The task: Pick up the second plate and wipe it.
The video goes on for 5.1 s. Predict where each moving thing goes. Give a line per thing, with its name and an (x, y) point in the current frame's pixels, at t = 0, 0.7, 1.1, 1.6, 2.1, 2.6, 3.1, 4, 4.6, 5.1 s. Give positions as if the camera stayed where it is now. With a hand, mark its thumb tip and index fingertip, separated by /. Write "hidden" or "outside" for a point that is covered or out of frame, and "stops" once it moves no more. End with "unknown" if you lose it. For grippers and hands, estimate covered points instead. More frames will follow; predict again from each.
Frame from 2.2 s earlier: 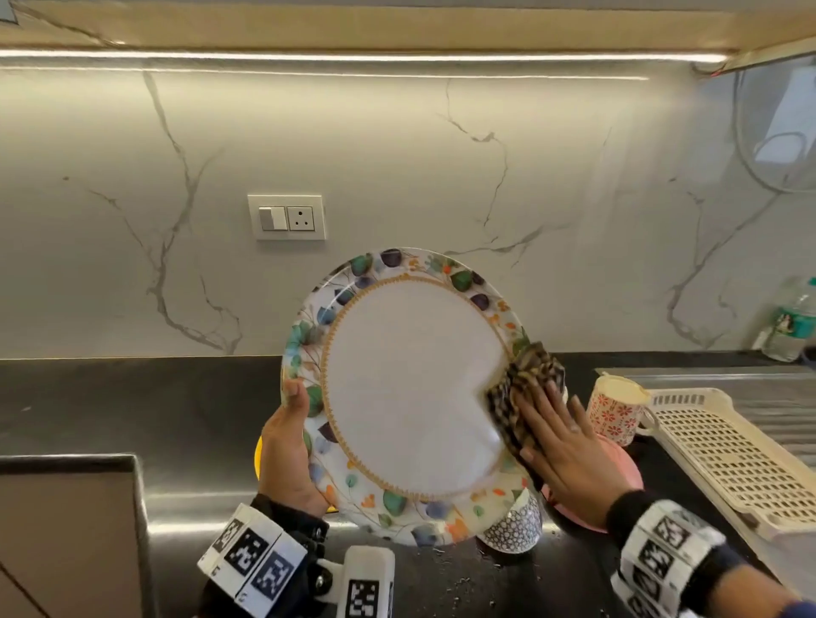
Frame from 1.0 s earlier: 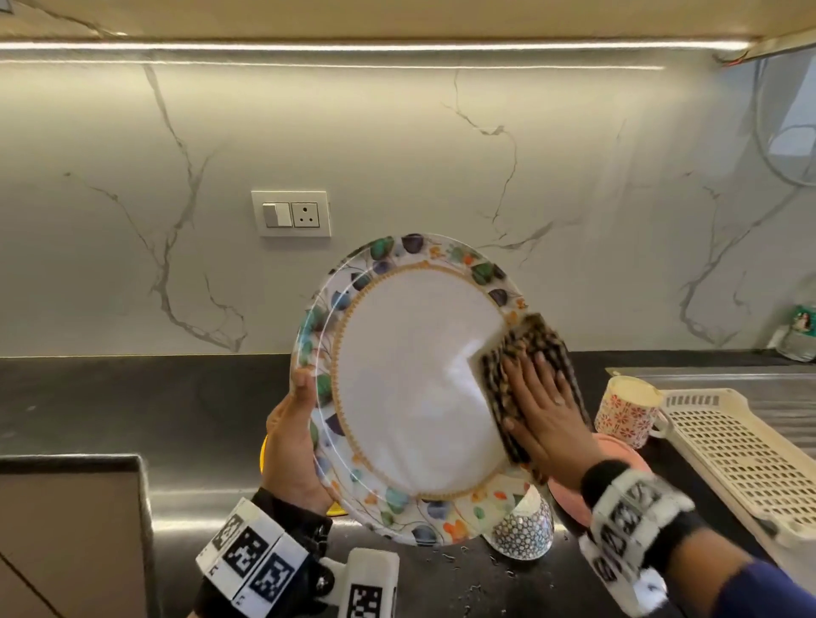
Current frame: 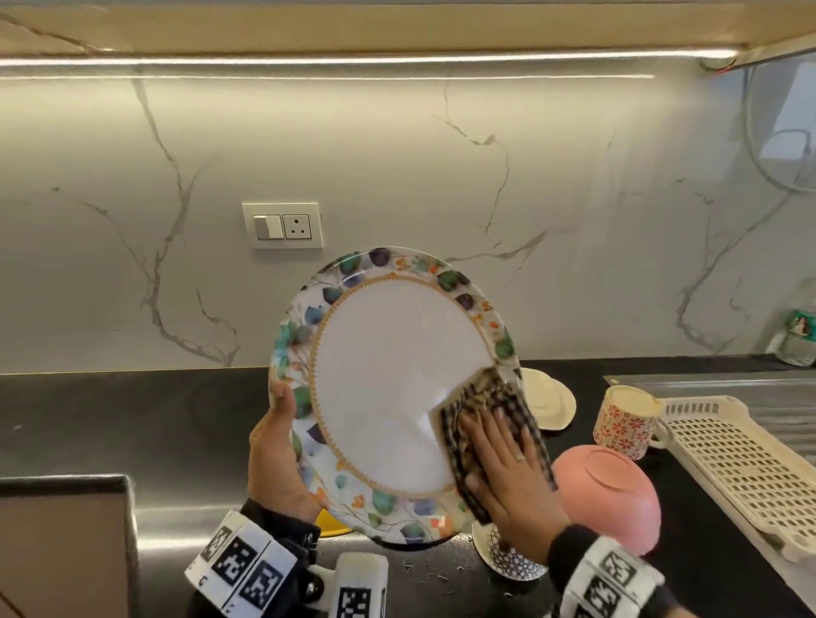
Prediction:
white plate with leaf-patterned rim: (395, 392) (404, 364) (419, 405) (443, 427) (433, 413) (436, 399) (426, 361) (451, 337) (434, 342) (455, 364)
brown checkered cloth: (491, 436) (545, 389) (563, 395) (401, 361) (481, 316) (483, 303) (528, 429) (410, 369) (546, 333) (420, 386)
left hand: (280, 378)/(321, 361) (304, 408)/(322, 399) (297, 391)/(330, 387) (345, 372)/(372, 366) (335, 371)/(359, 399) (324, 356)/(354, 378) (305, 342)/(331, 332) (336, 343)/(368, 335) (310, 348)/(350, 349) (329, 347)/(367, 354)
right hand: (463, 467)/(465, 409) (536, 356)/(516, 334) (572, 363)/(565, 345) (358, 398)/(352, 345) (448, 313)/(462, 259) (454, 311)/(461, 249) (507, 449)/(534, 388) (381, 419)/(359, 361) (514, 336)/(546, 280) (386, 416)/(381, 349)

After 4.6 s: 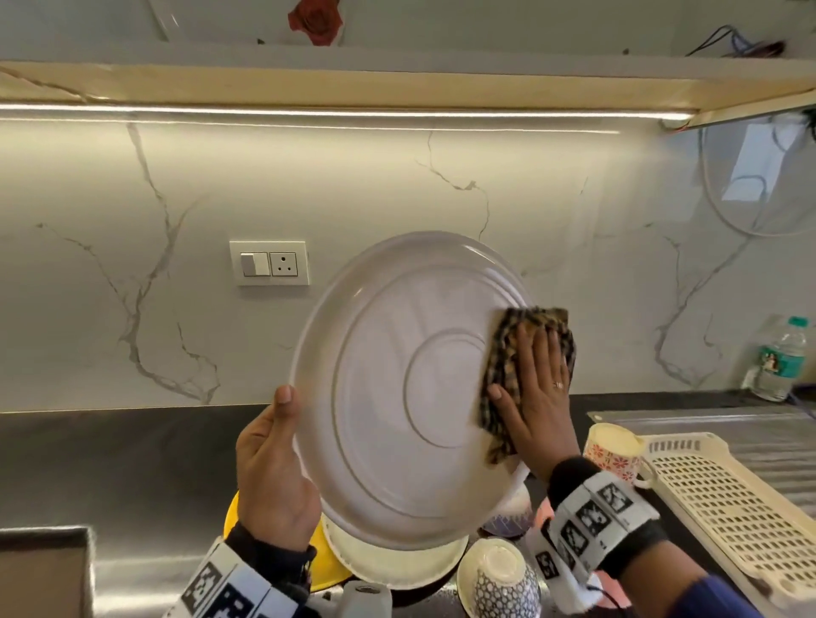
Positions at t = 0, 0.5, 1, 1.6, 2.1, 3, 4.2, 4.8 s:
white plate with leaf-patterned rim: (414, 389) (435, 409) (391, 406) (427, 428) (421, 490) (418, 479) (402, 400) (344, 414)
brown checkered cloth: (525, 376) (400, 433) (506, 417) (569, 440) (434, 380) (408, 393) (523, 418) (384, 582)
left hand: (289, 395)/(329, 396) (310, 393)/(348, 399) (242, 425)/(283, 402) (330, 511)/(298, 420) (394, 496)/(389, 472) (408, 453)/(414, 429) (352, 462)/(339, 428) (306, 491)/(317, 497)
right hand: (494, 379)/(524, 324) (366, 464)/(362, 395) (506, 399)/(541, 368) (574, 394)/(560, 382) (432, 363)/(417, 368) (377, 375)/(401, 377) (532, 365)/(504, 371) (363, 517)/(348, 537)

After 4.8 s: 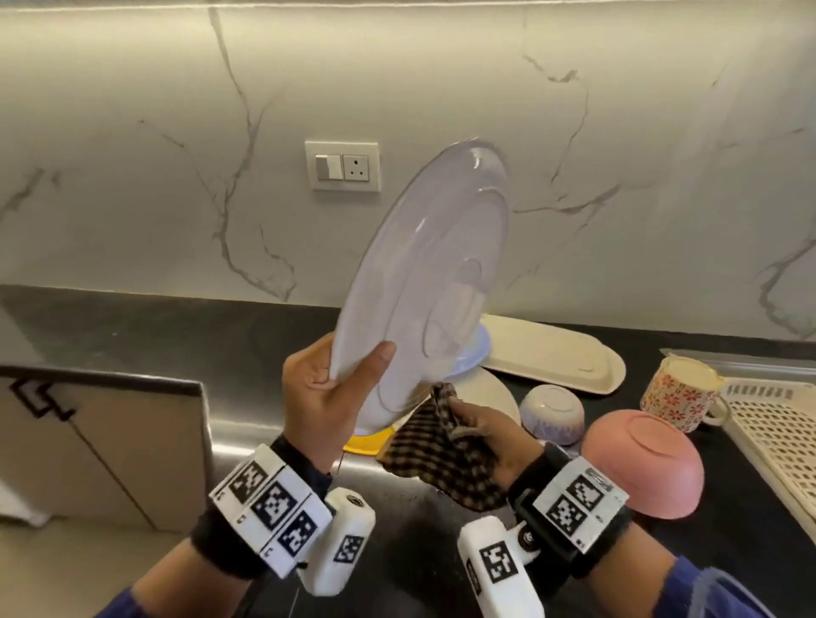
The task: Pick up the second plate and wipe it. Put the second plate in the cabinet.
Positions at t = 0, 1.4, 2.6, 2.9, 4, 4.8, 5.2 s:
white plate with leaf-patterned rim: (423, 287) (565, 128) outside outside hidden outside outside
left hand: (385, 350)/(396, 355) (482, 232)/(487, 238) outside outside unknown
right hand: (425, 398)/(410, 415) (704, 156)/(693, 138) outside outside unknown

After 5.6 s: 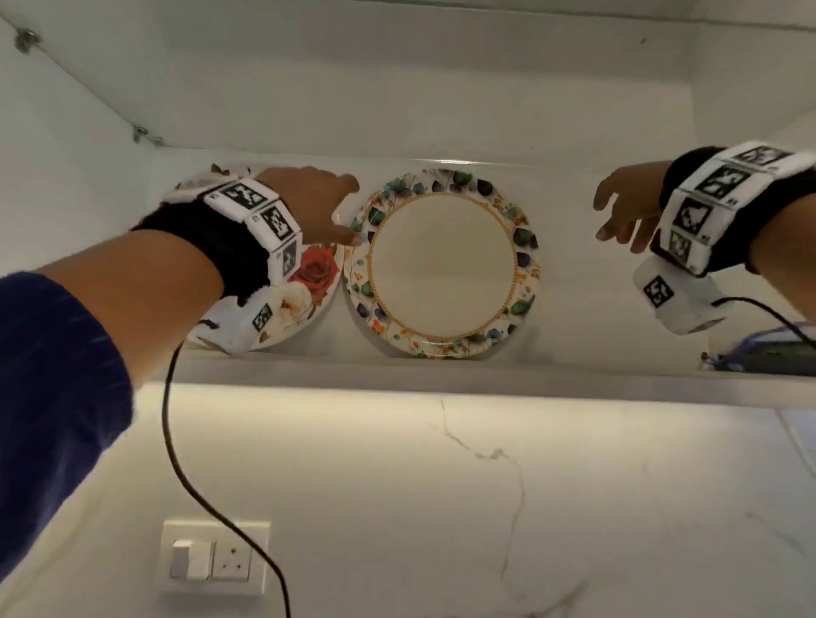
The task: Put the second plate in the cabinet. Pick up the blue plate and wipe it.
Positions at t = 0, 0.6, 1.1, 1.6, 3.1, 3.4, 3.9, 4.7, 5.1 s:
right hand: (606, 235)/(600, 214) outside outside outside unknown

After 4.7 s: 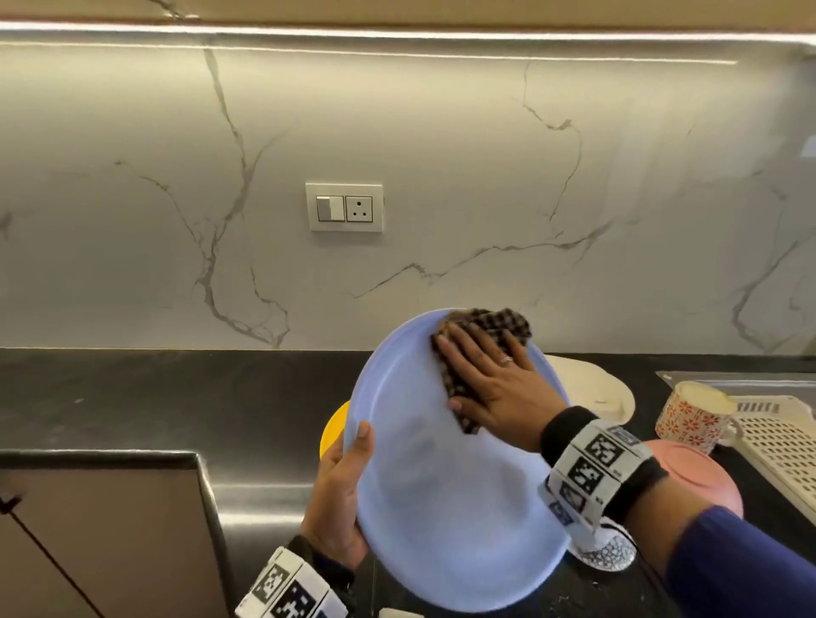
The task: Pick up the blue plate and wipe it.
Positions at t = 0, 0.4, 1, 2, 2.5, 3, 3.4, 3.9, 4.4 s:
brown checkered cloth: (478, 357) (530, 448) (515, 358) (519, 484) (630, 435) (646, 406) (518, 397) (457, 371) (561, 371)
blue plastic plate: (456, 459) (436, 415) (467, 446) (447, 419) (511, 383) (500, 421) (468, 423) (512, 428) (503, 413)
left hand: (385, 419)/(401, 409) (343, 404)/(379, 386) (382, 414)/(407, 398) (347, 397)/(397, 395) (364, 398)/(383, 383) (370, 379)/(413, 379) (398, 376)/(433, 392) (433, 383)/(467, 393) (418, 380)/(458, 375)
right hand: (447, 387)/(443, 340) (500, 486)/(492, 427) (487, 383)/(483, 328) (496, 551)/(491, 463) (655, 386)/(610, 395) (661, 385)/(638, 373) (501, 411)/(493, 371) (451, 410)/(436, 343) (567, 364)/(571, 316)

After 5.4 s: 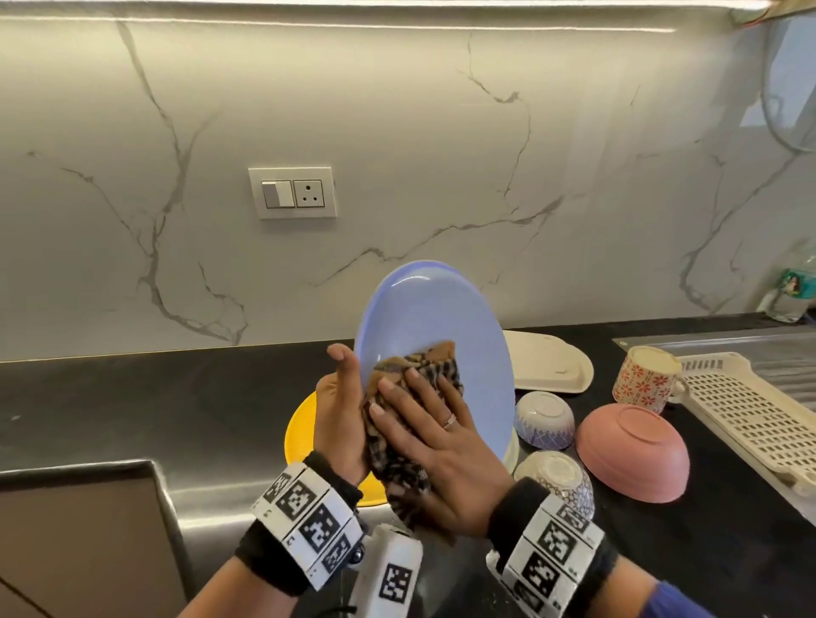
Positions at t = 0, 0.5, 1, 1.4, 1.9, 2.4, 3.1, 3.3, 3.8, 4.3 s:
brown checkered cloth: (411, 427) (499, 381) (453, 423) (548, 328) (495, 315) (464, 367) (491, 327) (573, 273) (587, 355) (491, 421)
blue plastic plate: (435, 385) (427, 389) (446, 400) (441, 414) (447, 431) (465, 424) (488, 398) (494, 354) (483, 360) (438, 314)
left hand: (340, 339)/(406, 361) (357, 351)/(386, 373) (390, 353)/(409, 381) (421, 398)/(415, 412) (442, 420)/(385, 460) (453, 381)/(461, 371) (463, 354)/(466, 356) (403, 341)/(433, 349) (392, 343)/(402, 347) (445, 383)/(415, 331)
right hand: (387, 471)/(372, 396) (488, 362)/(510, 309) (424, 439)/(426, 367) (578, 283)/(560, 280) (480, 284)/(475, 289) (436, 335)/(461, 323) (470, 281)/(488, 284) (576, 203)/(565, 247) (598, 299)/(575, 311) (507, 367)/(457, 387)

